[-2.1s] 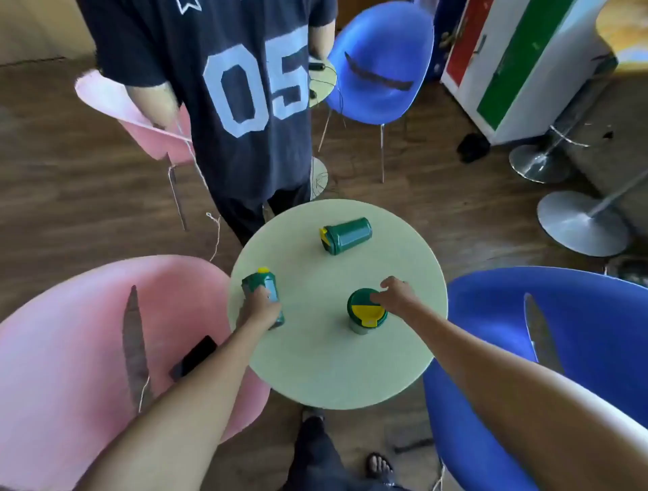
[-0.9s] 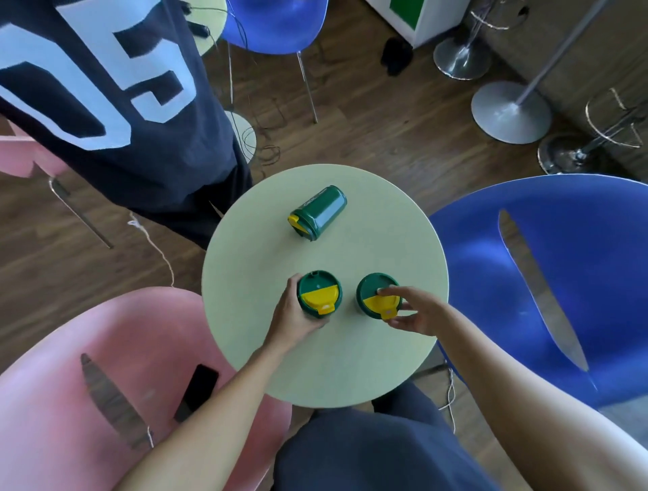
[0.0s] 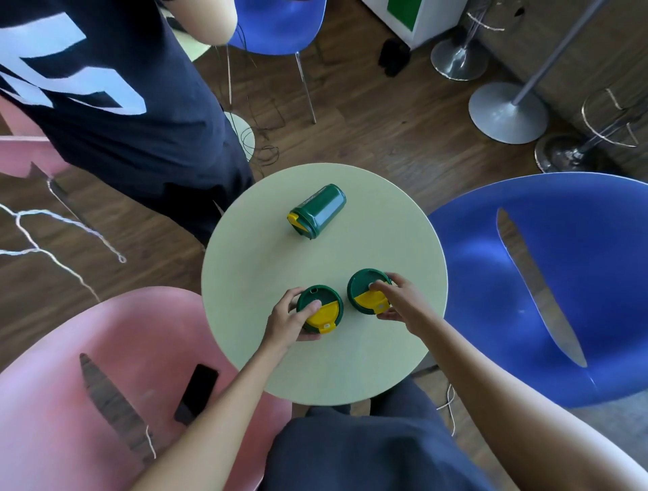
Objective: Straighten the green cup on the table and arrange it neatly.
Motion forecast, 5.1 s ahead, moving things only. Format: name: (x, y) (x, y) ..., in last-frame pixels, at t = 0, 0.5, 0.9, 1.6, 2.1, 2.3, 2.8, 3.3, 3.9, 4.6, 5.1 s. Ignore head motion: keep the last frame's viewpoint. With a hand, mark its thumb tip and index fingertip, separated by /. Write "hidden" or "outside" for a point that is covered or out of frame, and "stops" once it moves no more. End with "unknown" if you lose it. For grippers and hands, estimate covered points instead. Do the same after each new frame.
green cup with yellow lid flap: (317, 211) (317, 211) (317, 211) (317, 211) (317, 211) (317, 211) (322, 210) (324, 217) (311, 258) (314, 256) (327, 267)
left hand: (319, 303)/(309, 292) (319, 309)/(309, 300) (319, 309)/(308, 298) (320, 309)/(310, 301) (290, 279)/(290, 290) (306, 246)/(289, 236) (324, 230)/(303, 208) (338, 241)/(307, 224) (331, 240)/(303, 250) (314, 259)/(322, 239) (326, 271)/(334, 249)

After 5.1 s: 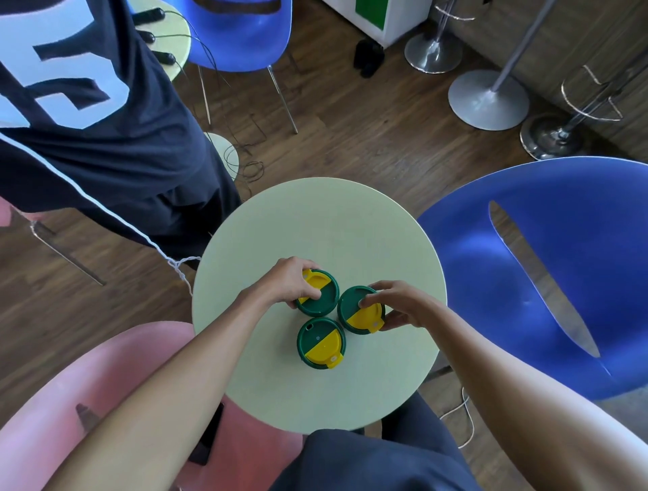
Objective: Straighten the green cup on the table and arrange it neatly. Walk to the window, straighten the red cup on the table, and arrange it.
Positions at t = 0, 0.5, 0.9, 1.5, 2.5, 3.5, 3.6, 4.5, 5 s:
green cup with yellow lid flap: (316, 293) (316, 295) (316, 298) (357, 308) hidden hidden hidden hidden hidden
left hand: (316, 295)/(323, 270) (320, 295)/(317, 275) (322, 275)/(306, 263) (547, 281)/(542, 281) outside outside outside outside outside
right hand: (360, 307)/(360, 295) (360, 304)/(361, 294) (369, 289)/(371, 288) (596, 311)/(579, 303) outside outside outside outside outside

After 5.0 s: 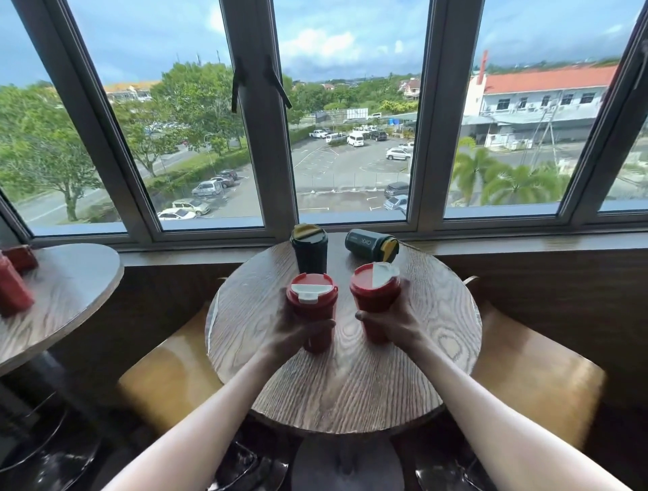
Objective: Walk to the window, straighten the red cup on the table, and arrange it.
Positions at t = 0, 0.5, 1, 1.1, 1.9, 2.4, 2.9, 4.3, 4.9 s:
red cup with white lid flap: (314, 312) (313, 309) (313, 308) (313, 305) (311, 296) (318, 289) stops
red cup with white lid flap: (376, 302) (373, 306) (367, 307) (365, 304) (359, 295) (361, 293) (370, 291) (363, 287) (363, 287)
dark green cup with yellow lid flap: (372, 246) (372, 246) (372, 246) (372, 246) (372, 246) (372, 246) (369, 247) (358, 258) (361, 260)
left hand: (327, 331)/(302, 300) (327, 335)/(304, 297) (326, 336)/(306, 298) (328, 333)/(307, 295) (316, 332)/(306, 289) (352, 252)/(351, 245) (381, 290)/(376, 257) (353, 266)/(327, 270) (313, 234)/(303, 227)
right hand: (355, 318)/(388, 282) (361, 333)/(381, 290) (356, 337)/(365, 293) (356, 334)/(364, 291) (351, 336)/(360, 288) (398, 269)/(391, 253) (373, 263)/(376, 238) (340, 238)/(358, 250) (351, 243)/(356, 243)

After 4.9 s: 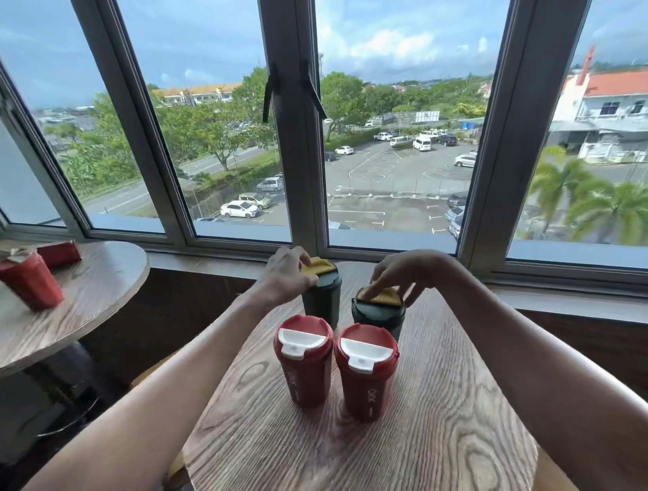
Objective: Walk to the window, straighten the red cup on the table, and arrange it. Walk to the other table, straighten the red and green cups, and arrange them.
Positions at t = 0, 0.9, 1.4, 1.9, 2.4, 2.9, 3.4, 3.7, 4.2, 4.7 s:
dark green cup with yellow lid flap: (321, 291) (325, 294) (324, 302) (323, 303) (324, 303) (324, 303) hidden hidden hidden hidden
left hand: (319, 277)/(310, 266) (327, 287)/(340, 269) (326, 299)/(344, 288) (327, 299)/(345, 288) (298, 258)/(297, 258) (49, 314)/(50, 315) outside outside outside outside
right hand: (364, 297)/(374, 293) (379, 310)/(372, 296) (379, 309)/(373, 298) (376, 310)/(371, 294) (336, 254)/(343, 250) (100, 291)/(92, 293) outside outside outside (2, 261)/(25, 255)

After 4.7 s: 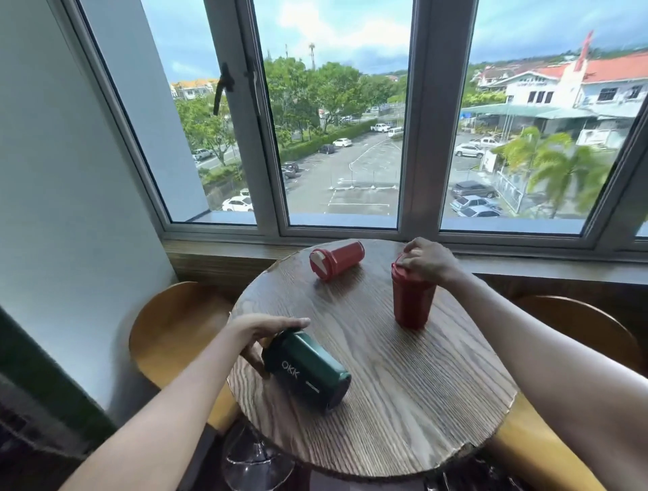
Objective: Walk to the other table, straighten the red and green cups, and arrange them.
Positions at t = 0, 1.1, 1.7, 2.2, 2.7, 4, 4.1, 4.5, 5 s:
dark green cup with yellow lid flap: (306, 368) (365, 311) stops
red cup with white lid flap: (413, 294) (412, 294) (403, 286) (387, 282) stops
red cup with white lid flap: (336, 260) (336, 260) (336, 260) (336, 260) (338, 261) (341, 276) (340, 276) (344, 281) (343, 283)
left hand: (313, 324)/(287, 341) (394, 300)/(351, 267) (397, 304)/(353, 270) (392, 304)/(348, 265) (338, 256)/(324, 255) (354, 246)/(340, 238) (342, 250)/(341, 237) (344, 258)/(349, 242) (344, 259)/(350, 242)
right hand: (396, 266)/(402, 258) (410, 269)/(413, 252) (402, 265)/(406, 264) (383, 259)/(387, 260) (384, 264)/(381, 256) (385, 264)/(381, 254) (385, 263)/(382, 254) stops

